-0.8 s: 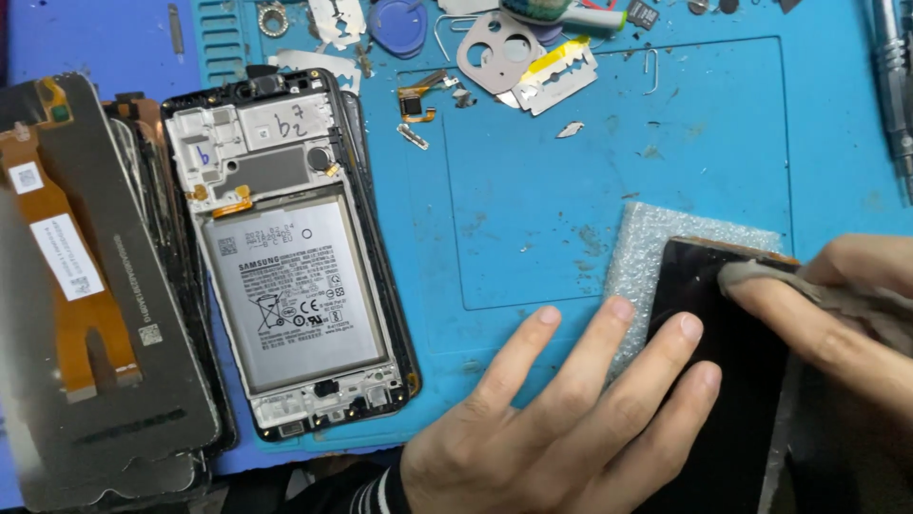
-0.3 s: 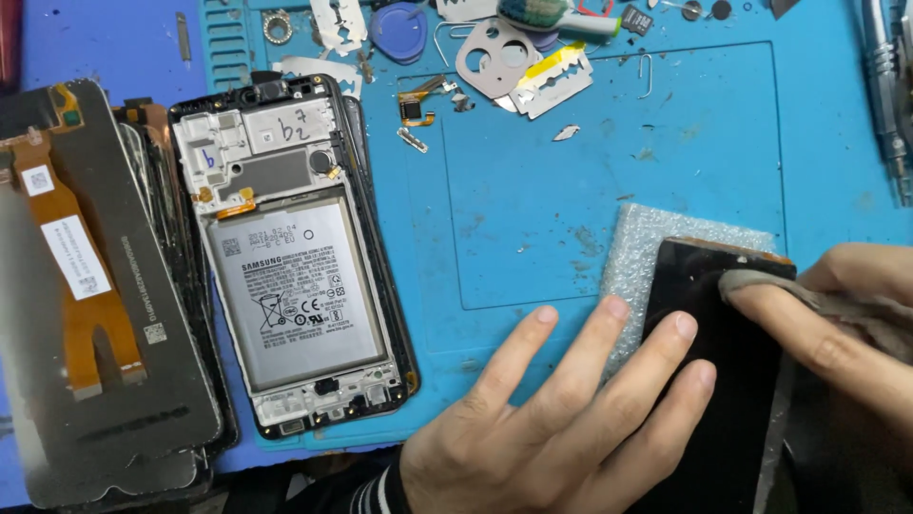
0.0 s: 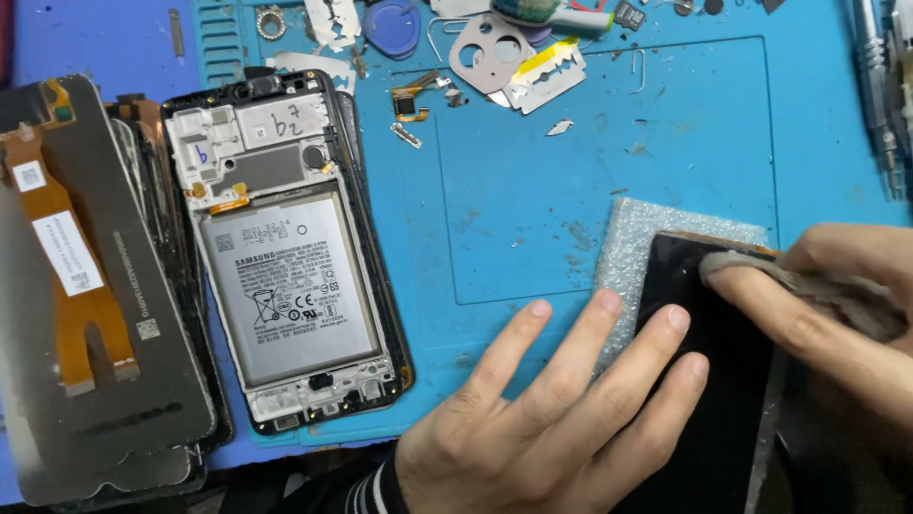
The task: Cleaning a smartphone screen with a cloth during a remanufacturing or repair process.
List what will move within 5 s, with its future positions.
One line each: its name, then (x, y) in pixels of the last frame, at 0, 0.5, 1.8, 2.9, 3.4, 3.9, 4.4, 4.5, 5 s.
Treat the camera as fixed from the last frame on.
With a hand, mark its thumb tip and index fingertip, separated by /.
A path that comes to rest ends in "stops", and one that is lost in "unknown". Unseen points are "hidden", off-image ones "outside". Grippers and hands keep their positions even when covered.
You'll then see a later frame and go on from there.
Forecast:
grey cleaning cloth: (806, 283) (792, 277) (795, 293) (779, 278) (791, 287) (809, 285) (795, 279) (819, 294) (824, 293)
right hand: (733, 321)/(718, 323) (711, 297)/(723, 323) (744, 363)/(707, 302) (704, 303)/(719, 330) (712, 319)/(711, 327) (733, 327)/(723, 306) (720, 291)/(737, 328) (750, 339)/(728, 320) (776, 359)/(723, 306)

